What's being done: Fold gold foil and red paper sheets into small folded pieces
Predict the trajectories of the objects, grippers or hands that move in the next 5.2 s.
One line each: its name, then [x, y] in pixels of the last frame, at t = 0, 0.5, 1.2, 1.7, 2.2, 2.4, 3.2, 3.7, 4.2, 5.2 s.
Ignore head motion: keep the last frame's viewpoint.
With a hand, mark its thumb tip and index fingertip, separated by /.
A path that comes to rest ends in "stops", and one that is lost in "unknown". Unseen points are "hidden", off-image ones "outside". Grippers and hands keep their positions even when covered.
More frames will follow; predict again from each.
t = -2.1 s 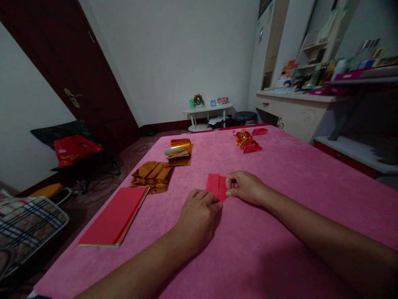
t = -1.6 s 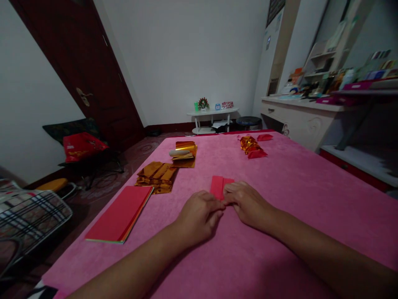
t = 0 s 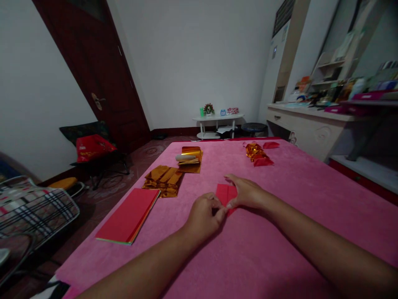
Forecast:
small folded red paper: [226, 196] [227, 181] [233, 195] [250, 225] [217, 215] [212, 217] [218, 215] [216, 215] [214, 215] [213, 213]
left hand: [226, 209]/[226, 216] [210, 185]/[209, 184] [217, 190]/[216, 203] [229, 202]/[218, 216] [206, 196]/[203, 202] [207, 197]/[203, 203] [212, 218]/[219, 217] [204, 243]/[218, 234] [210, 241]/[218, 235] [206, 240]/[220, 230]
right hand: [229, 207]/[225, 177] [225, 191]/[225, 181] [234, 167]/[231, 168] [224, 204]/[236, 205] [229, 202]/[227, 204] [230, 204]/[218, 201] [228, 219]/[226, 226] [230, 227]/[229, 235] [225, 222]/[226, 229] [229, 218]/[229, 222]

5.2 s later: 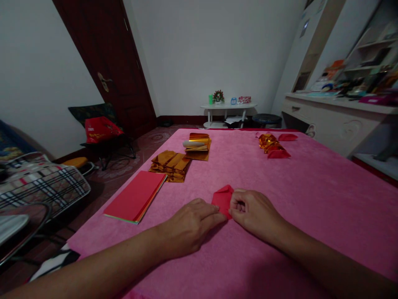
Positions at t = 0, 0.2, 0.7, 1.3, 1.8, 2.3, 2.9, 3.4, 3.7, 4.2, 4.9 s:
left hand: [215, 228]/[230, 220] [217, 230]/[230, 221] [222, 230]/[231, 225] [208, 218]/[224, 216] [211, 212]/[222, 211] [226, 217]/[226, 216] [229, 217]/[232, 217] [229, 208]/[226, 211] [227, 207]/[223, 210] stops
right hand: [239, 209]/[238, 213] [238, 208]/[237, 213] [239, 209]/[239, 211] [246, 220]/[234, 221] [235, 210]/[232, 213] [244, 201]/[239, 208] [238, 202]/[238, 206] stops

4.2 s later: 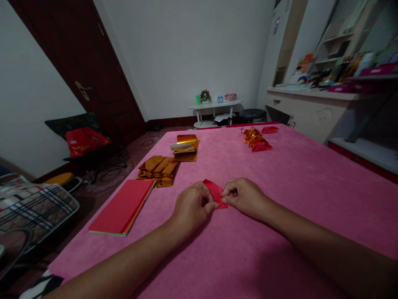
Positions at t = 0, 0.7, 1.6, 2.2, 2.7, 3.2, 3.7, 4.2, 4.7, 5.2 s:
left hand: [217, 204]/[211, 206] [217, 202]/[212, 205] [215, 202]/[219, 202] [214, 198]/[217, 199] [194, 188]/[205, 185] [202, 193]/[200, 199] [207, 203]/[210, 192] [204, 204]/[208, 202] [208, 208]/[207, 211] [204, 208]/[209, 205]
right hand: [226, 199]/[225, 201] [226, 198]/[226, 202] [221, 201]/[226, 199] [230, 206]/[226, 207] [231, 197]/[226, 199] [232, 194]/[227, 197] [231, 194]/[226, 197] [231, 196]/[227, 201] [231, 200]/[227, 206] [234, 199]/[229, 206]

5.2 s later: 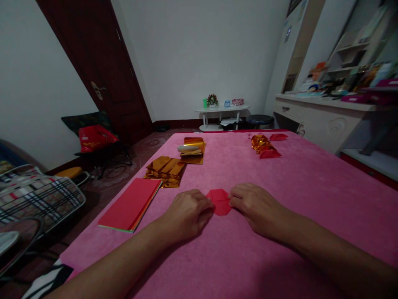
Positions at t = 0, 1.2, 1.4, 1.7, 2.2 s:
small folded red paper: [219, 202] [218, 194] [218, 195] [217, 189] [220, 181]
left hand: [210, 212]/[215, 210] [210, 194]/[208, 197] [212, 195]/[209, 192] [216, 190]/[211, 192] [214, 174]/[212, 185]
right hand: [240, 205]/[236, 212] [231, 192]/[233, 196] [229, 194]/[229, 191] [225, 190]/[228, 193] [224, 176]/[227, 187]

